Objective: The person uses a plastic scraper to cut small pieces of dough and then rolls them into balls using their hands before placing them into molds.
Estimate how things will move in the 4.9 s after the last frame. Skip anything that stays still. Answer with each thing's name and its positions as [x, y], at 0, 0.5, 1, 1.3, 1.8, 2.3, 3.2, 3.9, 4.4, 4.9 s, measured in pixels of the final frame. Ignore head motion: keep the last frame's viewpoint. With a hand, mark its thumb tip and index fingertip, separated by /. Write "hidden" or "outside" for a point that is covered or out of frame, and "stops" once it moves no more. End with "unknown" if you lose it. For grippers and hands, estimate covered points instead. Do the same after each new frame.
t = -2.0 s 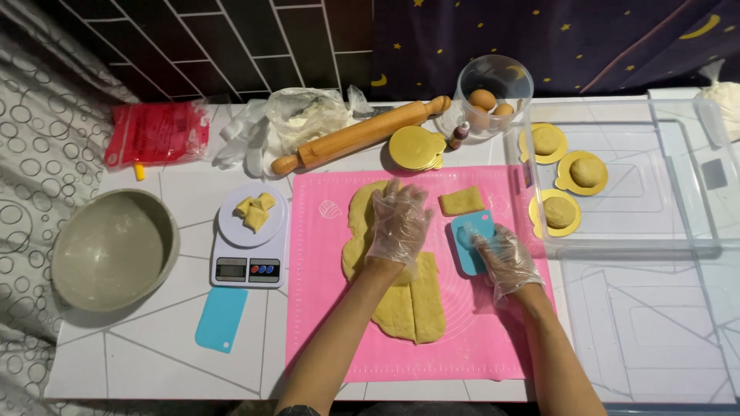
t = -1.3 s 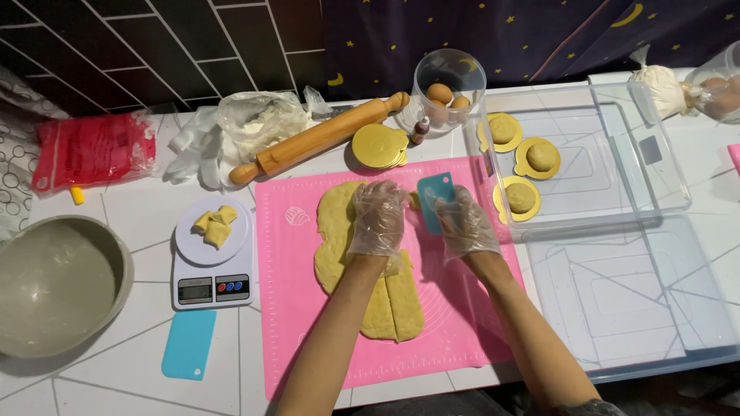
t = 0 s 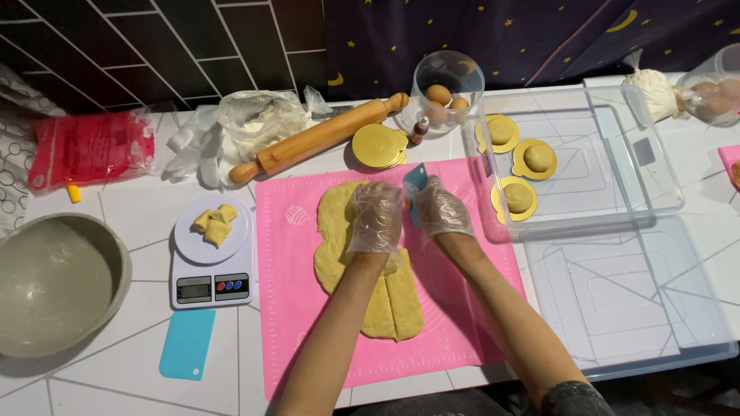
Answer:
blue plastic dough scraper: [415, 191] [443, 196] [447, 208] [444, 212] [440, 213] [439, 215] [430, 215] [430, 217] [446, 204] [446, 204]
small portion of yellow dough: [215, 223] [215, 223] [215, 223] [215, 223] [215, 223] [215, 223] [215, 223] [229, 215] [390, 202] [389, 207]
left hand: [393, 201]/[389, 203] [406, 204]/[401, 197] [389, 180]/[393, 178] [317, 193]/[308, 183] [203, 217]/[189, 205] [381, 225]/[374, 203] [284, 210]/[256, 187] [245, 214]/[236, 202] [409, 215]/[386, 185] [380, 202]/[375, 185]
right hand: [423, 193]/[431, 195] [442, 197]/[455, 193] [450, 205]/[457, 201] [442, 208]/[453, 204] [439, 207]/[446, 204] [436, 210]/[444, 207] [424, 213]/[438, 189] [436, 215]/[445, 193] [396, 202]/[394, 192] [389, 208]/[394, 189]

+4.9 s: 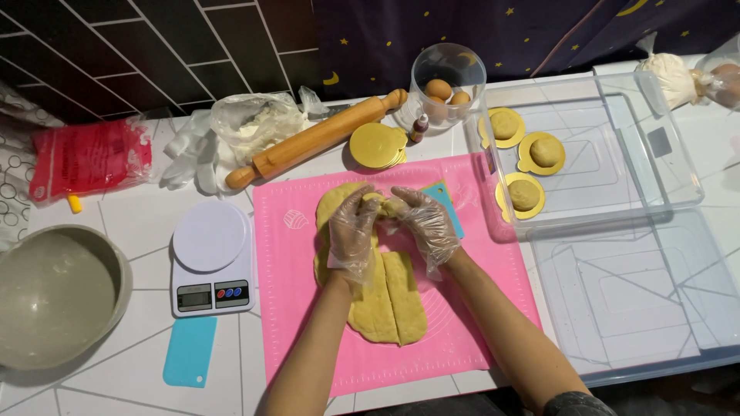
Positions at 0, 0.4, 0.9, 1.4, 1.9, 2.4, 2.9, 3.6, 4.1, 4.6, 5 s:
small portion of yellow dough: [387, 208] [389, 205] [392, 205] [400, 214] [395, 210] [396, 204] [392, 208] [404, 202] [400, 207] [395, 210] [395, 215]
left hand: [379, 203]/[374, 185] [369, 201]/[368, 181] [396, 220]/[379, 184] [409, 219]/[404, 198] [393, 215]/[385, 195] [410, 212]/[399, 196] [396, 207]/[393, 207] [414, 225]/[396, 195] [397, 213]/[396, 202] [402, 212]/[397, 199] [391, 212]/[387, 205]
right hand: [387, 210]/[392, 189] [398, 197]/[404, 183] [396, 206]/[401, 187] [401, 206]/[407, 197] [387, 195]/[392, 190] [381, 204]/[383, 197] [396, 204]/[397, 198] [386, 201]/[391, 190] [394, 208]/[400, 196] [389, 215]/[394, 214] [404, 204]/[403, 211]

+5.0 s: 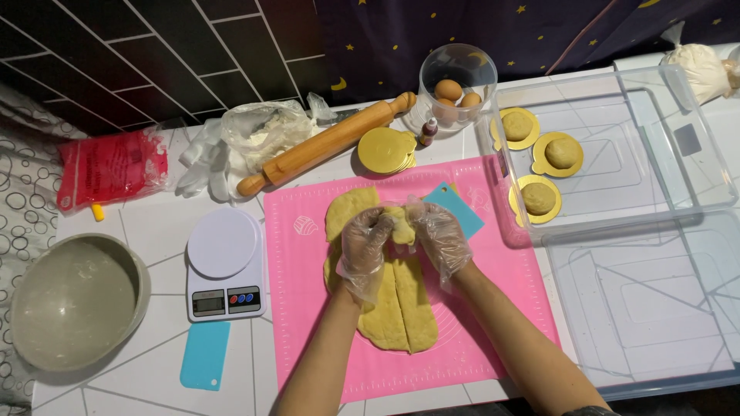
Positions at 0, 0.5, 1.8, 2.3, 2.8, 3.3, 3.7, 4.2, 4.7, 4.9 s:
small portion of yellow dough: [400, 224] [402, 221] [408, 217] [397, 213] [394, 215] [410, 215] [406, 218] [418, 218] [394, 227] [393, 228]
left hand: [399, 219]/[395, 211] [408, 224]/[398, 206] [406, 226]/[400, 193] [395, 218]/[396, 200] [417, 219]/[400, 201] [403, 229]/[405, 203] [410, 227]/[399, 195] [410, 235]/[410, 199] [427, 225]/[408, 205] [428, 227]/[408, 212]
right hand: [412, 210]/[411, 216] [412, 217]/[412, 218] [402, 227]/[408, 203] [402, 223]/[409, 203] [393, 229]/[407, 197] [400, 226]/[407, 208] [396, 234]/[396, 223] [388, 232]/[393, 223] [410, 238]/[397, 232] [413, 239]/[408, 226]

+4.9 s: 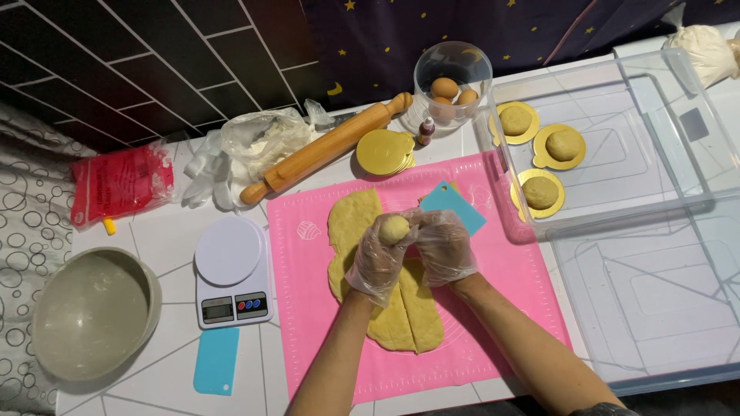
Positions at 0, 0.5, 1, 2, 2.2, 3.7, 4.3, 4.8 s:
small portion of yellow dough: [394, 229] [392, 231] [420, 256] [434, 263] [396, 229] [385, 230] [403, 231] [409, 217]
left hand: [428, 226]/[408, 212] [410, 223]/[391, 206] [451, 267]/[431, 252] [460, 269]/[454, 257] [419, 224]/[406, 209] [402, 221]/[389, 211] [423, 226]/[406, 203] [423, 227]/[404, 213]
right hand: [415, 238]/[410, 226] [410, 241]/[417, 228] [433, 206]/[445, 176] [477, 203]/[448, 175] [448, 223]/[445, 185] [412, 230]/[405, 217] [398, 242]/[399, 208] [393, 220]/[387, 205]

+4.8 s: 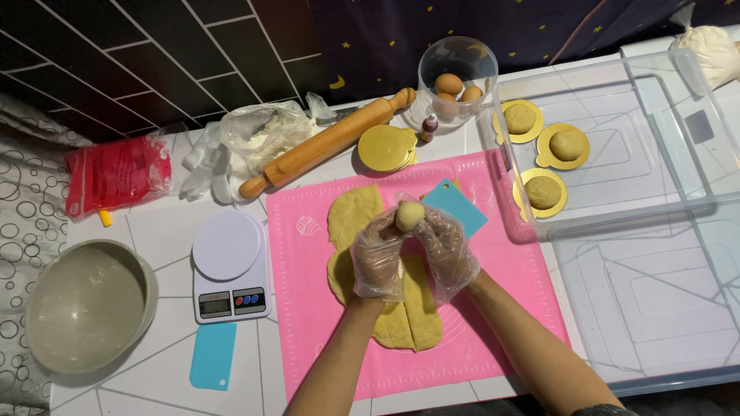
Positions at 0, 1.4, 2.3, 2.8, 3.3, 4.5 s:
left hand: [422, 225]/[403, 210] [418, 232]/[408, 213] [407, 224]/[387, 202] [415, 233]/[402, 197] [414, 225]/[395, 202] [416, 225]/[408, 206]
right hand: [392, 218]/[387, 203] [405, 246]/[393, 245] [400, 224]/[389, 224] [391, 222]/[396, 200] [391, 225]/[397, 191] [400, 229]/[403, 192]

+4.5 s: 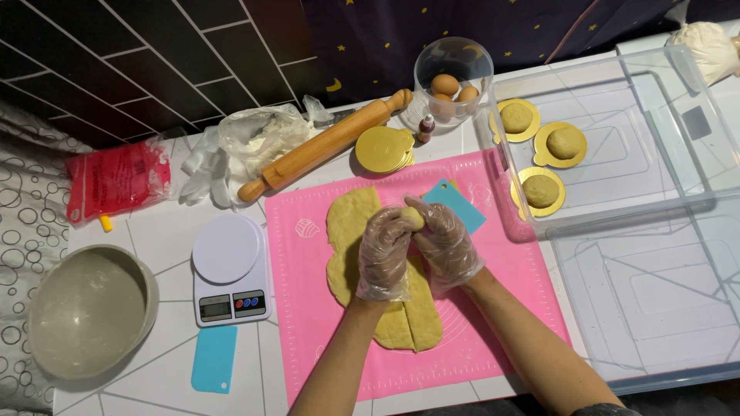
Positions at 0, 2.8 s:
small portion of yellow dough: [410, 218] [434, 253]
left hand: [415, 225]/[407, 207] [421, 254]/[415, 237]
right hand: [399, 229]/[401, 193] [439, 232]/[417, 219]

